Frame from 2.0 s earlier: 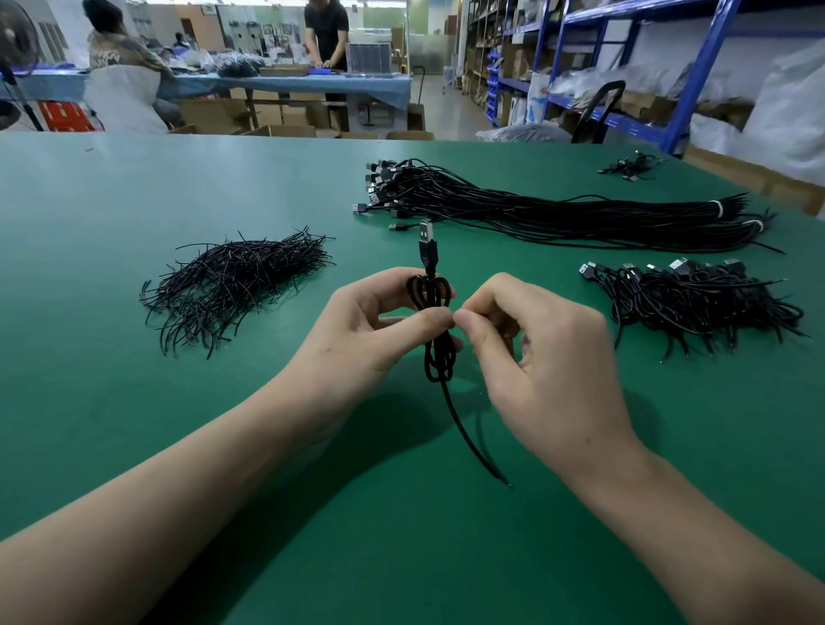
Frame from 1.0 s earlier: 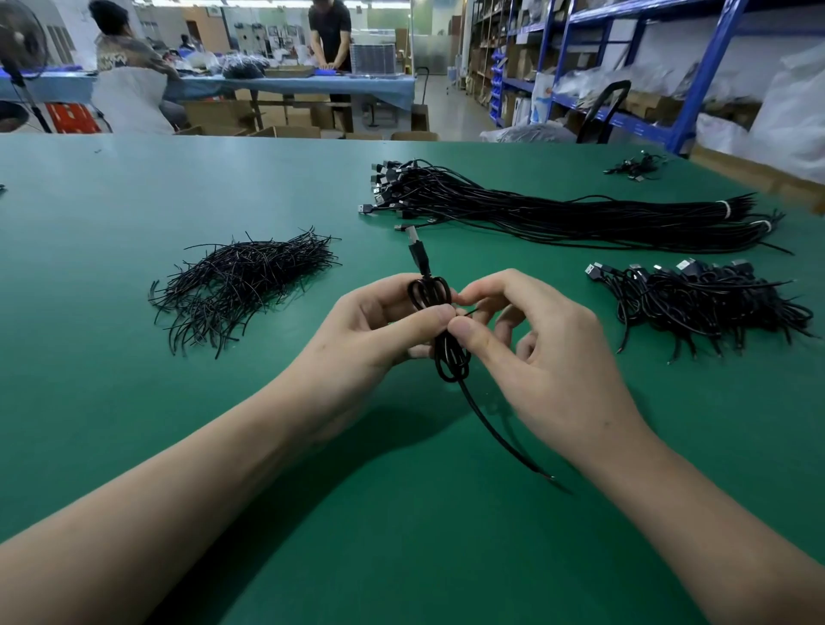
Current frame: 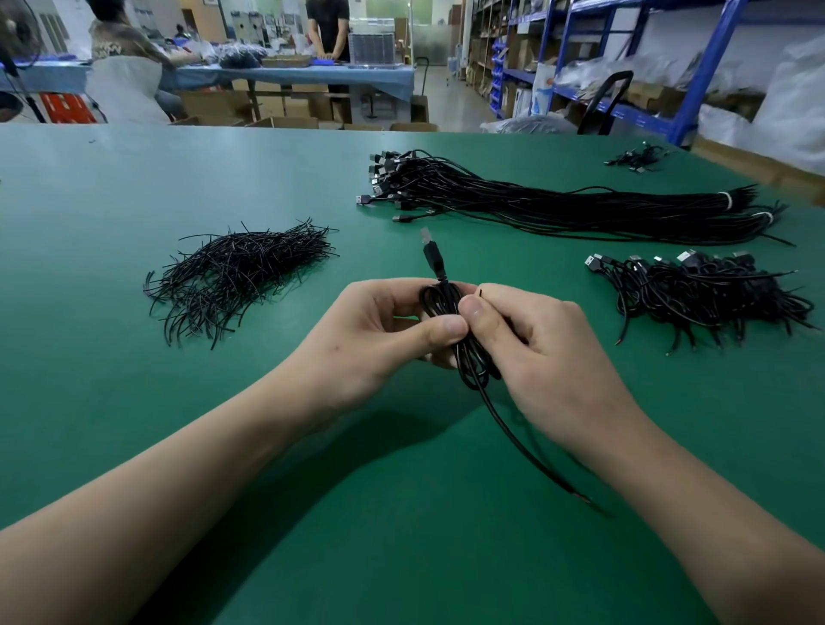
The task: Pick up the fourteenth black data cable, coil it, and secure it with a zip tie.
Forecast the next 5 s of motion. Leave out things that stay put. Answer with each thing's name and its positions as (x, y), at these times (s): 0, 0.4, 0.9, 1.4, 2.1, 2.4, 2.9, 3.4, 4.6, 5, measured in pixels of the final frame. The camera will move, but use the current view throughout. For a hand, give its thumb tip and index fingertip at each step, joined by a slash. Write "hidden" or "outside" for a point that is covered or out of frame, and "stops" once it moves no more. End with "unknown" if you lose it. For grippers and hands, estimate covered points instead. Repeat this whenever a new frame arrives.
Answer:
black USB data cable: (464, 335) (495, 319) (466, 316) (489, 294) (460, 314) (487, 319) (466, 311) (490, 305) (475, 303) (561, 239)
thin black twist tie: (476, 298) (483, 292) (491, 285) (489, 286) (486, 287) (489, 284) (493, 278) hidden (486, 297) hidden
left hand: (460, 320)/(477, 297) (475, 296)/(497, 276) (472, 308)/(472, 324) (470, 291)/(468, 286) (468, 296)/(464, 302) (474, 299)/(469, 290) (469, 297)/(463, 320) (467, 290)/(464, 289) (487, 301)/(477, 312) (553, 259)/(554, 273)
right hand: (463, 294)/(470, 349) (490, 304)/(512, 336) (480, 283)/(511, 337) (486, 294)/(503, 329) (474, 282)/(490, 338) (476, 309)/(494, 341) (480, 276)/(508, 328) (479, 300)/(499, 335) (489, 269)/(483, 319) (588, 234)/(568, 281)

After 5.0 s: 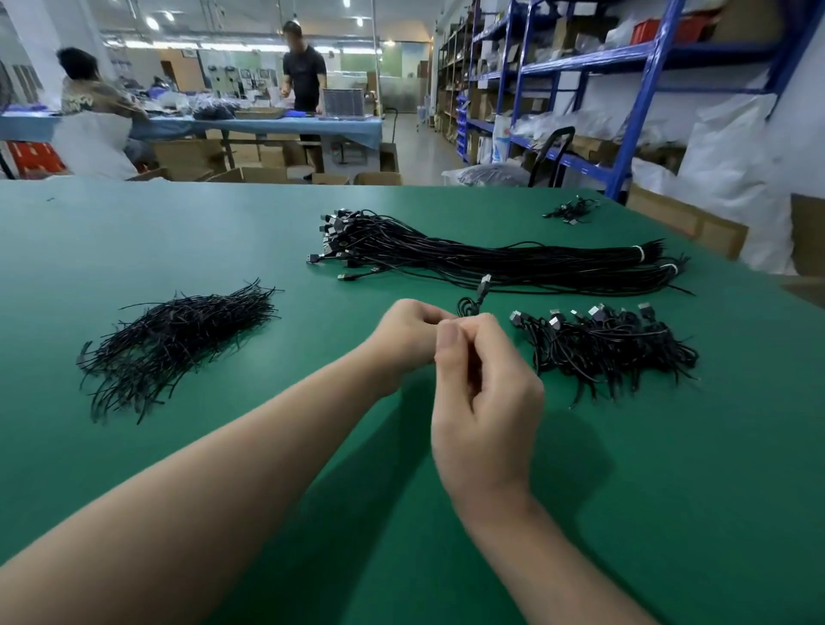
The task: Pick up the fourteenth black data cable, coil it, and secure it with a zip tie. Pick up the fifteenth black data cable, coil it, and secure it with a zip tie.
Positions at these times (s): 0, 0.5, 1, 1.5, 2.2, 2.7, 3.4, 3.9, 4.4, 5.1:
black USB data cable: hidden hidden (429, 275) (428, 281) (417, 285) (438, 297) (442, 293) (358, 288) (356, 264) (349, 208)
right hand: (455, 324)/(446, 362) (462, 313)/(464, 324) (444, 333)/(423, 354) (434, 341)/(413, 357) (413, 347)/(405, 355) (513, 292)/(541, 290) (509, 281)/(523, 267) (514, 285)/(534, 269) (334, 285)/(315, 305) (363, 223)/(409, 268)

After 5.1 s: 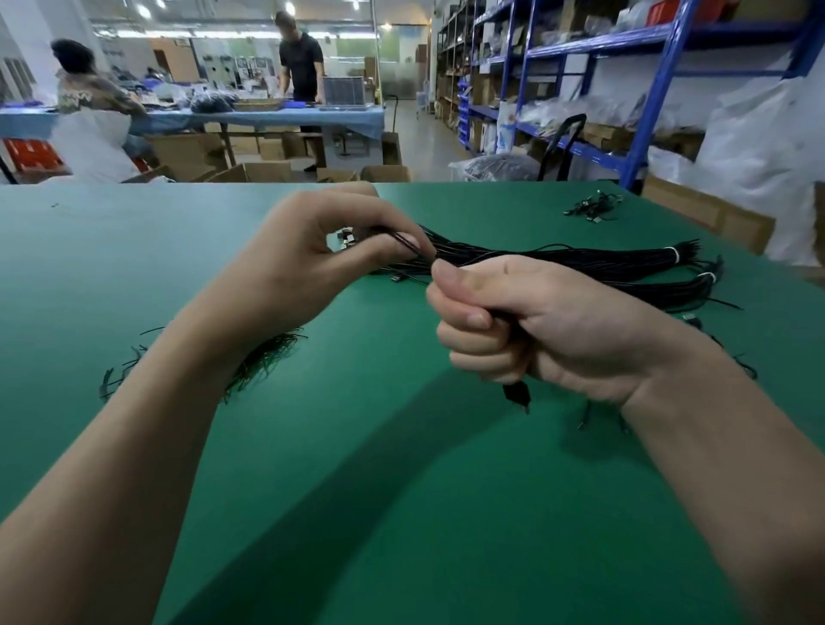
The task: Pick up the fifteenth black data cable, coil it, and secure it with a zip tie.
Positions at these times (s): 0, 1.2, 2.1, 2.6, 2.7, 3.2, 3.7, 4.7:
black USB data cable: (410, 246) (509, 298) (528, 303) (490, 273) (476, 294) (528, 306) (491, 283) (437, 317)
left hand: (412, 239)/(429, 244) (497, 303)/(497, 321) (464, 264)/(469, 302) (482, 261)/(429, 298) (460, 227)/(401, 276) (506, 300)/(532, 341) (462, 297)/(470, 316) (437, 300)/(414, 297)
right hand: (433, 268)/(489, 321) (512, 220)/(481, 249) (518, 174)/(500, 205) (472, 239)/(467, 298) (456, 243)/(455, 325) (516, 167)/(496, 211) (485, 233)/(470, 277) (422, 334)/(423, 373)

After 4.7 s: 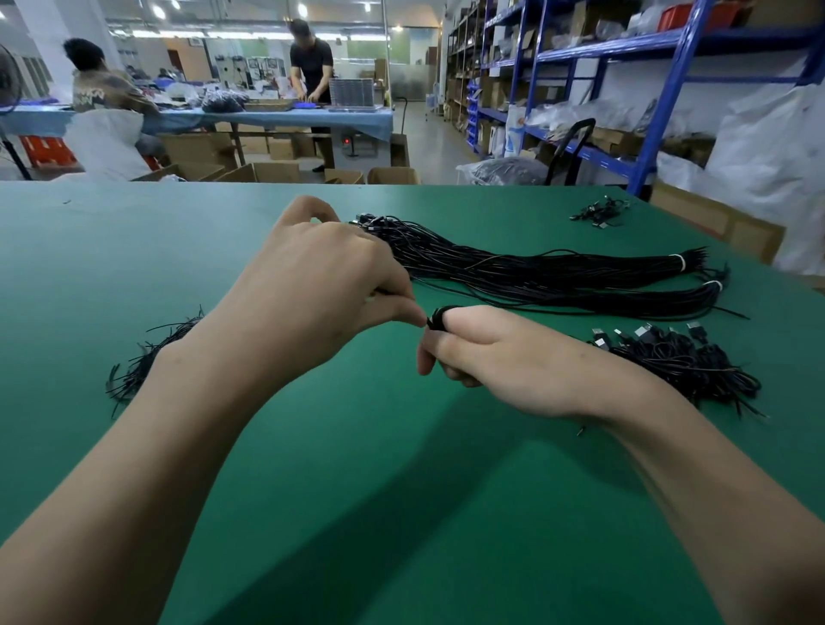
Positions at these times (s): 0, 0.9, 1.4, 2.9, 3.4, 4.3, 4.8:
black USB data cable: (438, 320) (455, 323) (461, 336) (472, 280) (445, 302) (436, 314) (444, 307)
left hand: (438, 302)/(416, 300) (450, 316)/(453, 320) (446, 297)/(437, 310) (461, 268)/(472, 285) (458, 287)/(456, 308) (432, 274)/(449, 299) (348, 301)/(349, 307)
right hand: (423, 336)/(423, 375) (445, 328)/(441, 372) (452, 303)/(472, 296) (468, 273)/(456, 296) (455, 317)/(445, 346) (438, 298)/(421, 342) (439, 306)/(437, 341)

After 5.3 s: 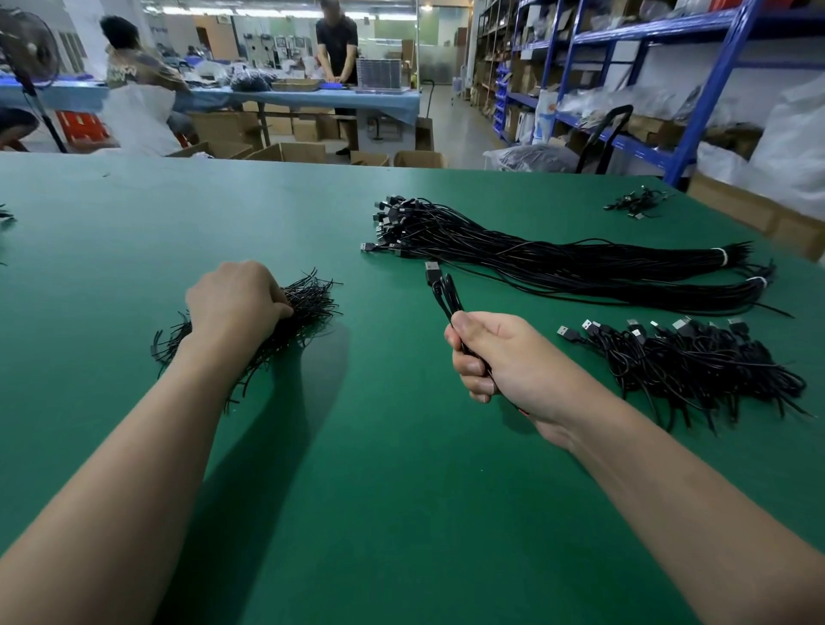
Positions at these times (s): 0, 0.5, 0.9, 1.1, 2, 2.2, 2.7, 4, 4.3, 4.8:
black USB data cable: (455, 313) (462, 293) (482, 269) (488, 265) (491, 257) (494, 260) (484, 267) (509, 248) (516, 250) (523, 252)
thin black twist tie: hidden (430, 275) (476, 279) (480, 275) (499, 262) (507, 262) (497, 269) (514, 261) stops
left hand: (288, 309)/(284, 304) (425, 281)/(420, 283) (477, 283)/(474, 286) (475, 279)/(483, 279) (475, 263)/(482, 270) (489, 264)/(487, 276) (480, 263)/(472, 285) (496, 258)/(500, 250) (488, 250)/(503, 239) (507, 261)/(502, 254)
right hand: (453, 316)/(454, 351) (459, 296)/(460, 334) (483, 275)/(482, 315) (489, 270)/(488, 311) (485, 267)/(483, 301) (487, 272)/(482, 308) (479, 282)/(471, 315) (517, 251)/(532, 286) (526, 251)/(531, 282) (523, 265)/(545, 285)

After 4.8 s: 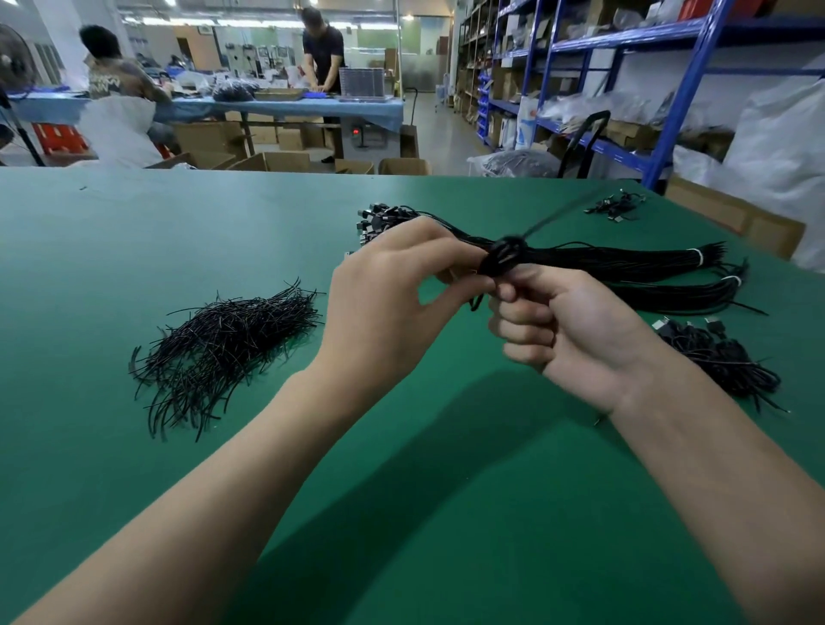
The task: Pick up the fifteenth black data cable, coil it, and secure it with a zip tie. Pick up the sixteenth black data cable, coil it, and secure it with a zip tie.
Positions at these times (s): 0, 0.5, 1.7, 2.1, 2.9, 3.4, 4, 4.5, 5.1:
black USB data cable: (498, 260) (484, 277) (492, 265) (475, 290) (503, 331) (645, 348) hidden hidden hidden
black USB data cable: hidden hidden hidden hidden hidden hidden (509, 293) (567, 198) (494, 177)
thin black twist tie: (488, 265) (487, 262) hidden (478, 280) (499, 325) hidden hidden hidden hidden
left hand: (482, 270)/(477, 263) (478, 268)/(479, 296) (479, 274)/(469, 265) (474, 282)/(477, 302) (495, 335)/(502, 337) (469, 347)/(464, 326) (487, 284)/(487, 281) (540, 171)/(536, 167) (440, 161)/(448, 193)
right hand: (499, 273)/(520, 293) (495, 251)/(508, 294) (494, 277)/(511, 299) (485, 272)/(499, 308) (476, 303)/(493, 327) (626, 335)/(657, 335) (561, 350)/(588, 344) (555, 318)/(582, 327) (562, 296)/(590, 291)

